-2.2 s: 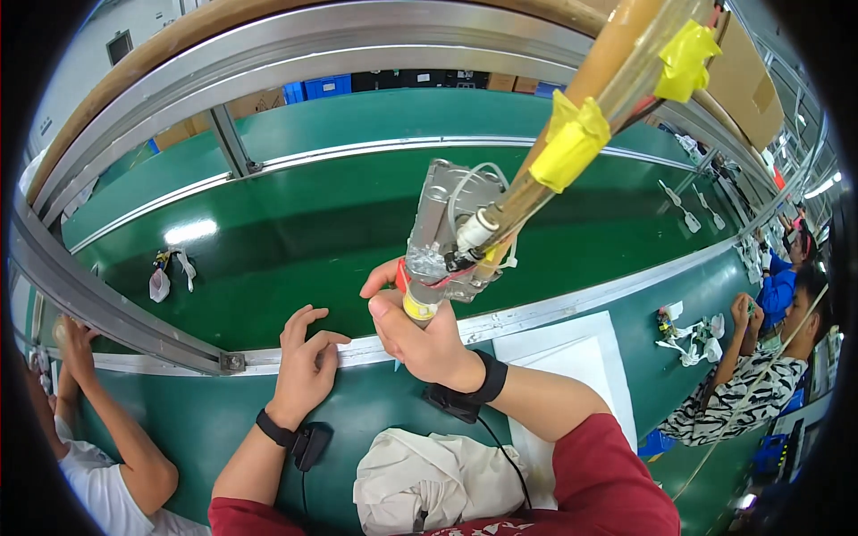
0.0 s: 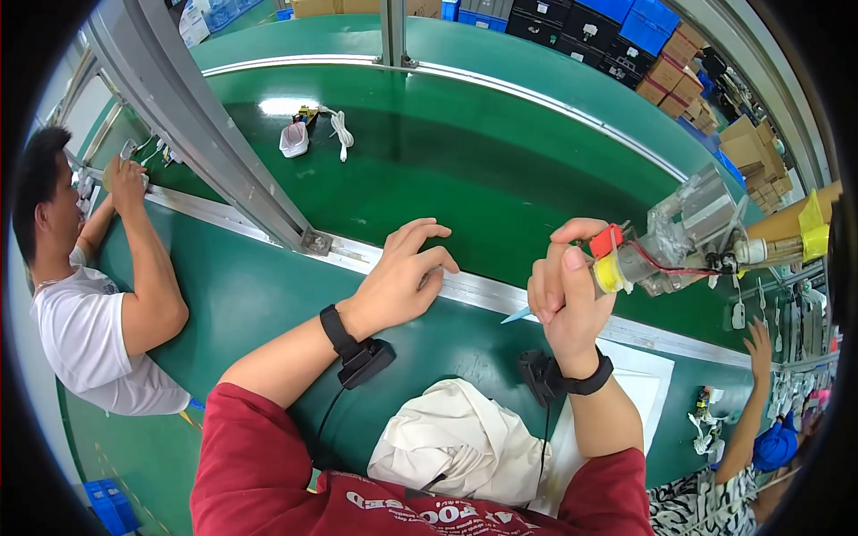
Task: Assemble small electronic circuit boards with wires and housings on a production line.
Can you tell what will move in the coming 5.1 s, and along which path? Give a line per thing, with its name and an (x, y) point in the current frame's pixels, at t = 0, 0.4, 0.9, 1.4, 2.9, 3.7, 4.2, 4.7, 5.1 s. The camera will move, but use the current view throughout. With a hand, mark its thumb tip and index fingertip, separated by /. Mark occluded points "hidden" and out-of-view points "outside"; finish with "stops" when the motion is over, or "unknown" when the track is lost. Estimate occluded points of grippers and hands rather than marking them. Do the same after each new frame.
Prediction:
glue dispenser with blue nozzle: (657, 255) (650, 252) (636, 241) (616, 232) (691, 239) (655, 230) (656, 236) (683, 233) (690, 237)
circuit board with white housing and cable: (306, 121) (306, 121) (306, 121) (356, 122) (527, 317) (516, 321) (515, 324) (508, 329) (514, 264)
right hand: (575, 249)/(559, 237) (569, 247)/(555, 236) (558, 241)/(547, 232) (546, 249)/(541, 237) (645, 208)/(611, 203) (605, 220)/(593, 233) (608, 218)/(596, 236) (639, 212)/(602, 189) (635, 213)/(600, 195)

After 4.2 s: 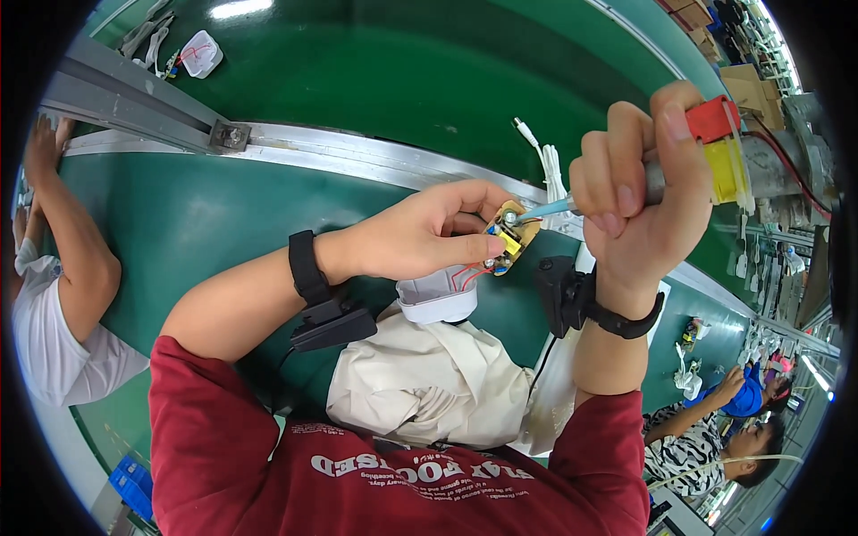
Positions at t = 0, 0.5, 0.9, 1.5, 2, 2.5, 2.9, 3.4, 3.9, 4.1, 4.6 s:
glue dispenser with blue nozzle: (751, 161) (783, 176) (792, 187) (765, 168) (745, 163) (749, 159) (743, 159) (786, 169) (741, 150) (731, 148) (735, 157)
circuit board with white housing and cable: (508, 239) (495, 244) (514, 145) (580, 64) stops
circuit board with white housing and cable: (182, 62) (182, 62) (182, 62) (182, 62) (213, 23) (315, 24) outside (500, 226) (496, 233) stops
left hand: (502, 247)/(520, 219) (492, 251)/(515, 219) (507, 153)/(540, 99) (391, 37)/outside (324, 44)/(344, 10) (343, 23)/(300, 31) outside (482, 208)/(495, 188) (481, 247)/(510, 212) stops
right hand: (679, 104)/(655, 125) (726, 114)/(669, 59) (733, 114)/(673, 65) (685, 100)/(634, 68) (643, 102)/(610, 81) (654, 98)/(608, 80) (656, 98)/(609, 80) (708, 92)/(664, 68) (643, 88)/(620, 99) (629, 90)/(612, 102) (632, 97)/(622, 116)

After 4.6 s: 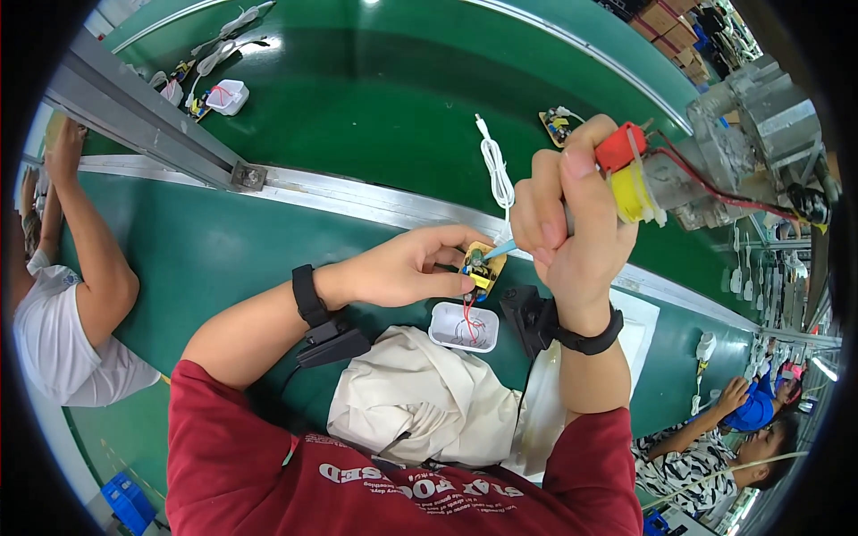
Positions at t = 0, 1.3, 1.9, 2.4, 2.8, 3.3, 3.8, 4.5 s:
glue dispenser with blue nozzle: (674, 181) (699, 179) (691, 181) (695, 179) (679, 168) (675, 162) (658, 142) (615, 136)
circuit board with white housing and cable: (481, 271) (447, 105) (495, 124) stops
left hand: (471, 285)/(497, 252) (437, 105)/(420, 63) unknown
right hand: (579, 145)/(572, 162) (583, 141)/(546, 114) (602, 147)/(562, 120) (598, 141)/(557, 118) (594, 143)/(556, 120) (573, 134)/(533, 114) (544, 124)/(504, 112) (487, 121)/(456, 111)

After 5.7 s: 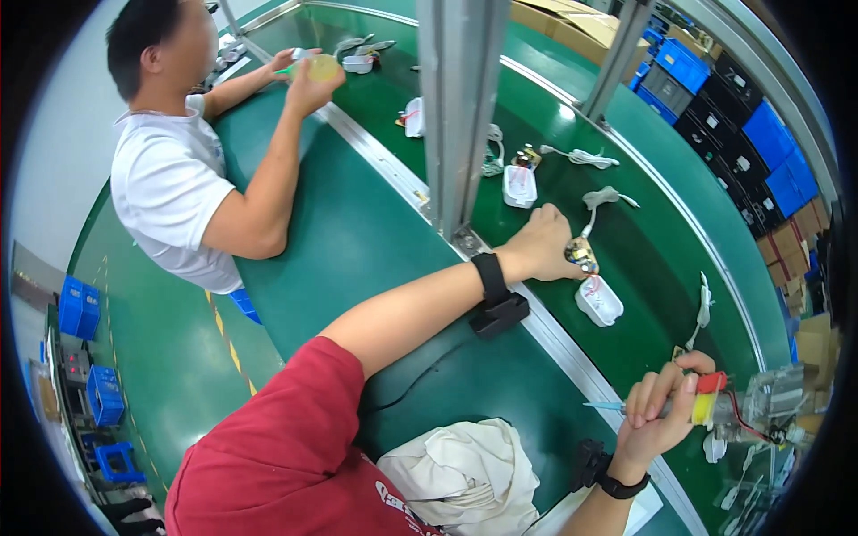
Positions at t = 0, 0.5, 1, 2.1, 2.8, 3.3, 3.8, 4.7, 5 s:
glue dispenser with blue nozzle: (735, 409) (737, 397) (747, 405) (729, 379) (736, 385) (754, 394) (750, 393) (737, 364) (743, 377)
circuit board with white housing and cable: (581, 256) (589, 225) (559, 342) (582, 388) (580, 390) (659, 300) stops
circuit board with white housing and cable: (526, 161) (526, 161) (526, 161) (526, 161) (526, 161) (526, 161) (601, 195) (572, 370) (571, 379)
left hand: (582, 266)/(563, 234) (587, 223)/(588, 221) (572, 323)/(578, 329) (569, 409)/(595, 386) (564, 409)/(589, 389) (659, 298)/(669, 272) (592, 203)/(585, 190) (557, 389)/(584, 368) (554, 396)/(586, 374)
right hand: (699, 376)/(684, 359) (696, 356)/(682, 344) (716, 354)/(699, 336) (703, 338)/(685, 343) (707, 341)/(697, 314) (715, 348)/(706, 312) (711, 342)/(704, 311) (694, 318)/(687, 318) (700, 323)/(688, 330)

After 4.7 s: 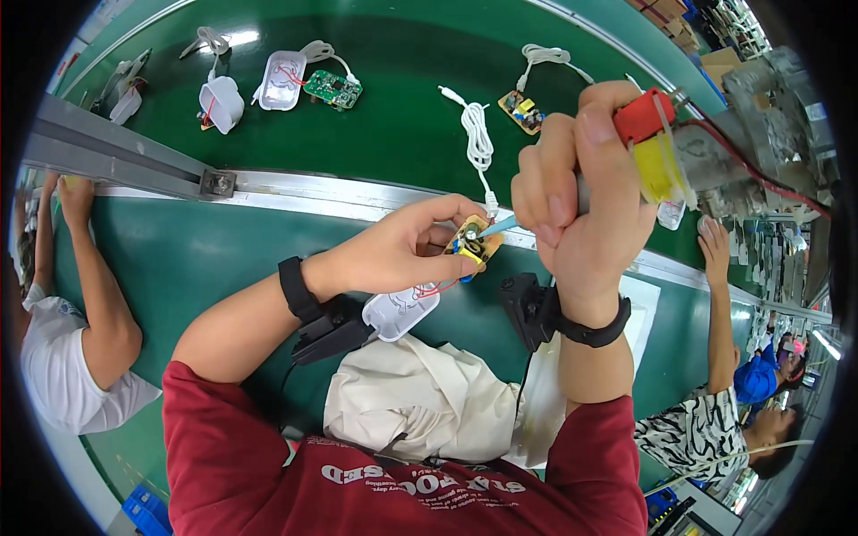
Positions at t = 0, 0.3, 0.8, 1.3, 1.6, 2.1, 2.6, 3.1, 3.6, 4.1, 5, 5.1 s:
glue dispenser with blue nozzle: (704, 158) (729, 184) (729, 172) (758, 205) (789, 221) (785, 222) (796, 192) (681, 162) (643, 144) (662, 118) (720, 142) (727, 146)
circuit board with white housing and cable: (473, 244) (474, 261) (460, 258) (472, 110) (493, 94) (493, 94) (493, 94) (493, 94) (493, 94) (493, 94) hidden hidden
circuit board with white housing and cable: (332, 90) (332, 90) (332, 90) (332, 90) (350, 91) outside (391, 253) (415, 262) (416, 258) (413, 251) (483, 132) (483, 132)
circuit board with white housing and cable: (212, 114) (212, 114) (212, 114) (212, 114) (212, 114) (212, 114) (212, 114) (212, 114) (212, 114) (212, 114) (299, 108) (291, 109)
left hand: (474, 270)/(490, 227) (471, 285)/(494, 236) (458, 281)/(482, 236) (476, 142)/(485, 80) (378, 99)/(379, 56) outside (407, 222)/(422, 236) (426, 284)/(446, 237) (421, 284)/(441, 237) (418, 274)/(439, 226) (305, 109)/(297, 81) (304, 110)/(297, 79)
right hand: (594, 111)/(582, 116) (609, 116)/(595, 134) (609, 99)/(571, 79) (618, 114)/(547, 53) (646, 107)/(562, 38) (634, 113)/(555, 50) (648, 66)/(549, 26) (527, 77)/(483, 86) (493, 82)/(479, 103) (524, 63)/(469, 31) unknown

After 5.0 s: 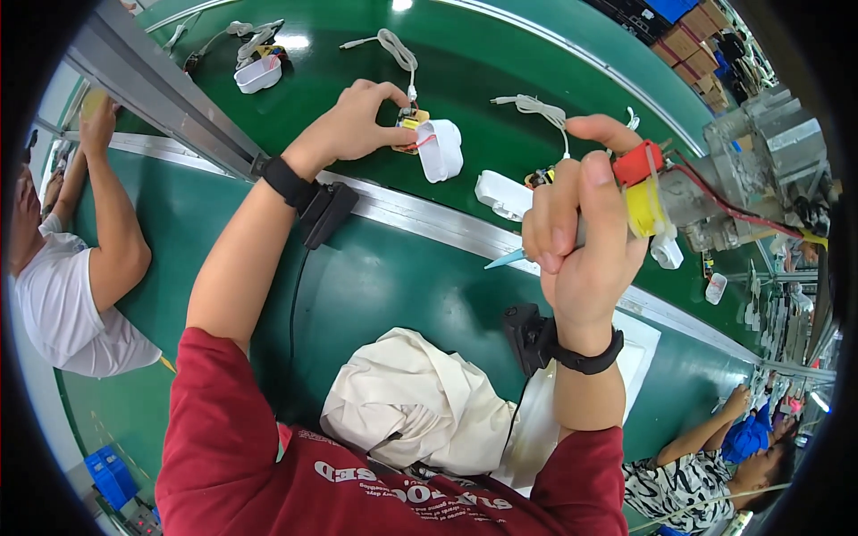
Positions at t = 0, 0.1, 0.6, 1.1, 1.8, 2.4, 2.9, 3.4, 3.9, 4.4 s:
glue dispenser with blue nozzle: (681, 193) (684, 194) (698, 201) (700, 194) (675, 190) (673, 188) (716, 192) (692, 184) (678, 183) (672, 179)
circuit board with white housing and cable: (410, 129) (409, 127) (363, 105) (487, 262) (483, 256) (490, 253) (507, 240) (528, 135) stops
circuit board with white housing and cable: (269, 58) (269, 58) (269, 58) (269, 58) (269, 58) (269, 58) (269, 58) (269, 58) (359, 51) (404, 68)
left hand: (407, 131)/(402, 105) (411, 131)/(406, 104) (345, 110)/(358, 79) (473, 289)/(493, 252) (476, 297)/(500, 258) (475, 304)/(501, 257) (474, 287)/(499, 235) (458, 89)/(449, 58) (358, 54)/(335, 59) (409, 74)/(389, 68)

